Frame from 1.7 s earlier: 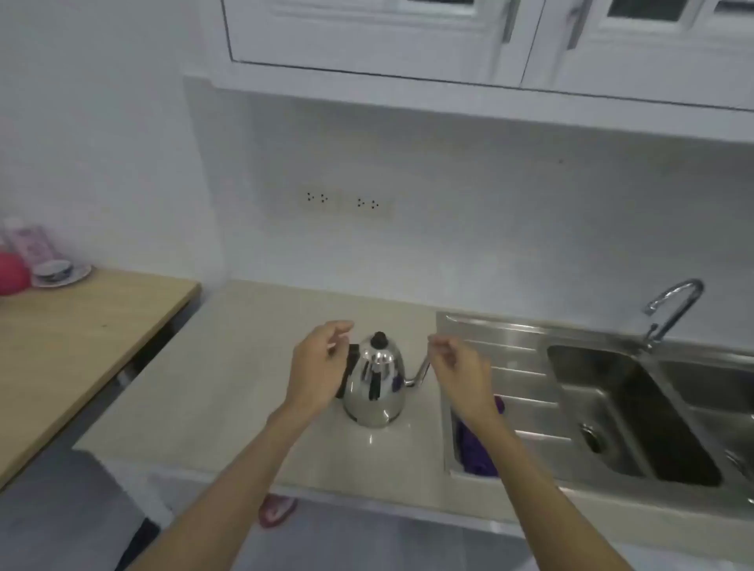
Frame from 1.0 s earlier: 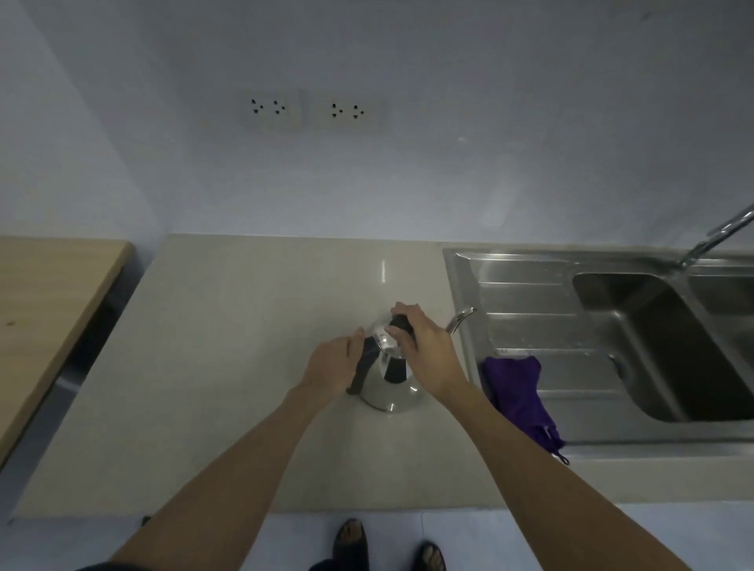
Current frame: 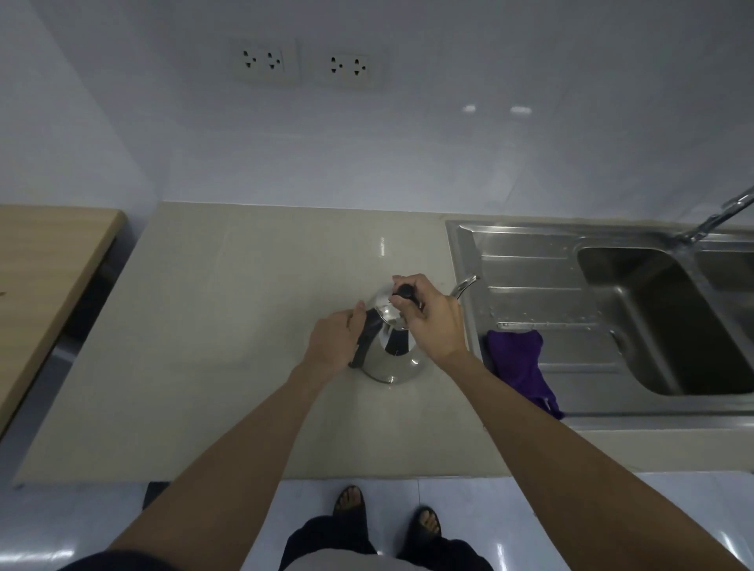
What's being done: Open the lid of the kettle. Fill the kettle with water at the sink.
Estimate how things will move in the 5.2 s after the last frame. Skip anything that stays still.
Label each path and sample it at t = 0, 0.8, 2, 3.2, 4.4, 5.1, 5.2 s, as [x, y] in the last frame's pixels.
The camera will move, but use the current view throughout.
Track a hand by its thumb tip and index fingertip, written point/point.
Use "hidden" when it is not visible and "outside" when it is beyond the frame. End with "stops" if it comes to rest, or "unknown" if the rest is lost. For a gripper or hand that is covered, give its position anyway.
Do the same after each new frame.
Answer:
steel gooseneck kettle: [390, 343] [397, 332] [708, 271] [725, 248] stops
steel kettle lid with black knob: [402, 298] [441, 384] hidden [543, 357] stops
chrome faucet lever: [713, 227] [713, 227] [713, 227] [696, 216] [735, 211] stops
left hand: [360, 301]/[357, 338] [360, 303]/[355, 347] [677, 229]/[674, 274] [690, 214]/[703, 249] [688, 221]/[698, 252] [685, 223]/[689, 258] [683, 221]/[689, 255]
right hand: [397, 296]/[398, 287] [436, 385]/[445, 373] [731, 258]/[719, 253] [699, 235]/[684, 216] [725, 233]/[706, 227] [719, 238]/[705, 232] [722, 238]/[707, 232]

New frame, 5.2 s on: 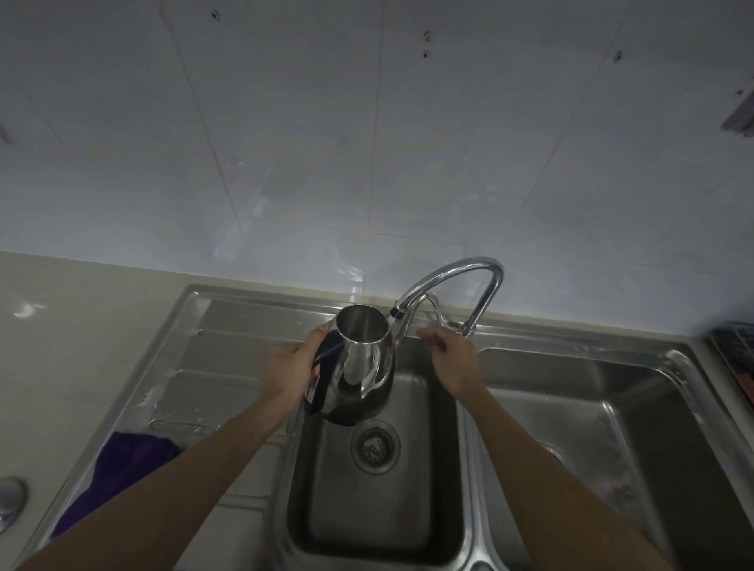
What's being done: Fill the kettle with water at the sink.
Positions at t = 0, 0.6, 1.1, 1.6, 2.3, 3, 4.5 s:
left hand: [322, 323]/[318, 368] [342, 313]/[340, 351] [341, 312]/[336, 353] [342, 312]/[336, 355] [327, 315]/[321, 357] [341, 313]/[332, 356] [321, 327]/[316, 375]
right hand: [433, 343]/[418, 333] [438, 343]/[421, 334] [436, 343]/[421, 332] [438, 344]/[423, 332] [437, 346]/[422, 337] [448, 335]/[438, 324] [430, 356]/[418, 341]

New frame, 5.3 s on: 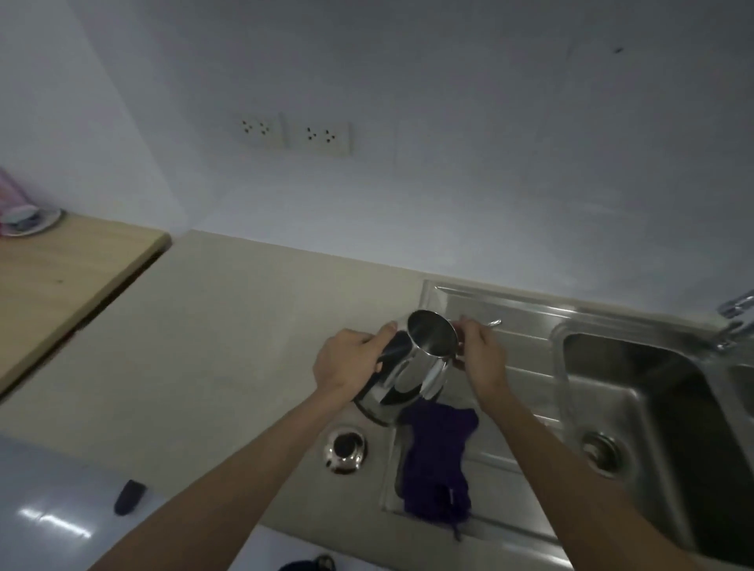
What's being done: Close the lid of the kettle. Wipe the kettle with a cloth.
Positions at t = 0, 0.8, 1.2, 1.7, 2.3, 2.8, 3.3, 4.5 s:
steel gooseneck kettle: [409, 371] [331, 366] [333, 369] [324, 373] [316, 371] stops
steel kettle lid with black knob: [345, 450] [345, 450] [345, 449] [328, 330] stops
purple cloth: [437, 459] [437, 459] [437, 459] [437, 459] [437, 459] [437, 459] [437, 459] [347, 367]
left hand: [394, 321]/[383, 366] [301, 312]/[289, 346] [284, 333]/[279, 329] [284, 314]/[293, 335] [313, 320]/[283, 350] [321, 325]/[302, 335] [298, 343]/[285, 339] [292, 349]/[303, 319]
right hand: [464, 319]/[445, 331] [369, 374]/[366, 351] [335, 458]/[340, 432] [330, 326]/[328, 317] [333, 331]/[342, 320] [320, 350]/[335, 323] [348, 369]/[365, 340] [360, 359]/[364, 319]

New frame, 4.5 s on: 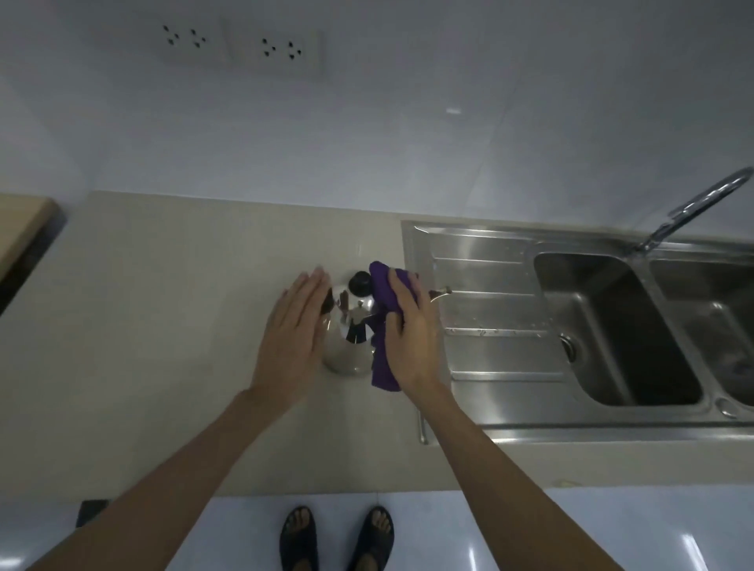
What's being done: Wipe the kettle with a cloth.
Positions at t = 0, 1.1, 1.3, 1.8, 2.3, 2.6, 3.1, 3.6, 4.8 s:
steel gooseneck kettle: [352, 331] [340, 332] [343, 330] [345, 332] [345, 322] [340, 318] [345, 309] stops
purple cloth: [389, 321] [371, 312] [383, 276] [380, 308] [373, 333] [366, 336] [361, 347] [359, 362] [373, 337]
left hand: [323, 314]/[322, 279] [305, 314]/[309, 288] [303, 315]/[311, 287] [306, 317]/[310, 286] [294, 327]/[312, 308] [342, 251]/[356, 263] [361, 281]/[354, 272] [359, 279]/[351, 275] [359, 264]/[354, 275]
right hand: [398, 311]/[394, 268] [372, 347]/[335, 317] [358, 302]/[335, 284] [381, 289]/[371, 262] [374, 359]/[336, 337] [365, 361]/[331, 337] [351, 363]/[327, 349] [369, 393]/[329, 371] [368, 350]/[341, 341]

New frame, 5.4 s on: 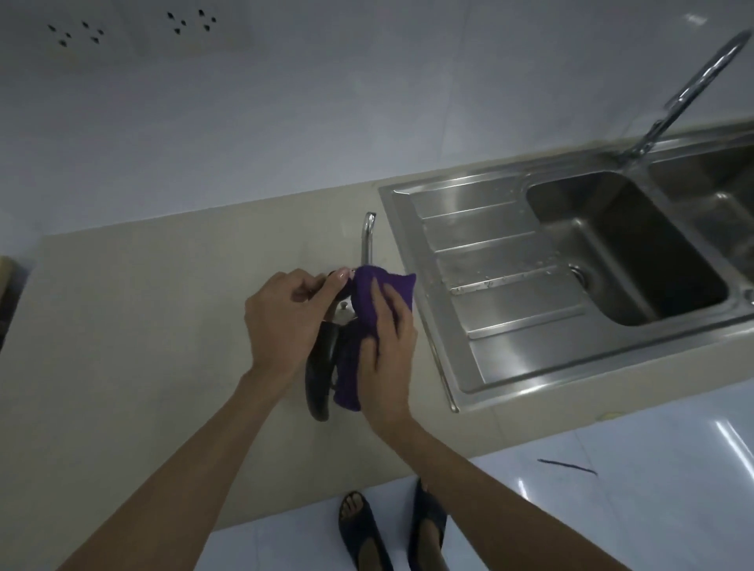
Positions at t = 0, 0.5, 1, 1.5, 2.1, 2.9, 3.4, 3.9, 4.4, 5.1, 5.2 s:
steel gooseneck kettle: [346, 336] [347, 337] [347, 332] [349, 330] [343, 329] [333, 330] [330, 330] [326, 333] [327, 336] stops
steel kettle lid with black knob: [341, 291] [341, 294] [340, 294] [340, 292] [328, 291] [319, 292] [317, 292] [315, 294] stops
purple cloth: [370, 324] [373, 306] [381, 303] [396, 338] [395, 357] [385, 359] [365, 396] [361, 326] [378, 328] [423, 281] [427, 272]
left hand: [340, 269]/[327, 293] [341, 272]/[327, 290] [348, 295]/[326, 292] [348, 291]/[321, 296] [351, 298]/[321, 284] [334, 301]/[317, 285] [334, 302]/[316, 285] [328, 302]/[315, 280] [328, 307]/[314, 278] stops
right hand: [373, 334]/[376, 280] [378, 314]/[371, 269] [397, 294]/[383, 258] [410, 308]/[391, 286] [399, 327]/[383, 321] [390, 342]/[380, 334] [375, 367]/[373, 362] [368, 313]/[356, 280] [377, 312]/[361, 304] [412, 302]/[384, 278] [418, 290]/[390, 263]

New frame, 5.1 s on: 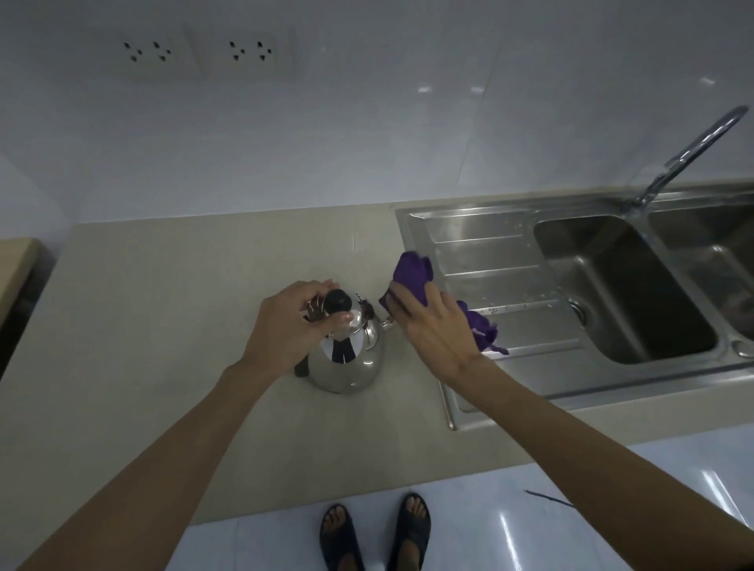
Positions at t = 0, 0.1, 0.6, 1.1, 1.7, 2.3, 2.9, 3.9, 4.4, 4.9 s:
purple cloth: [436, 301] [441, 294] [410, 328] [429, 368] [395, 342] [382, 369] [394, 367] [376, 326] [413, 392] [390, 319]
right hand: [424, 320]/[400, 296] [431, 310]/[408, 282] [394, 347]/[387, 317] [443, 344]/[438, 318] [419, 326]/[441, 288] [396, 346]/[392, 332] [398, 339]/[391, 321] [377, 341]/[362, 311] [398, 399]/[386, 384] [400, 312]/[394, 275]

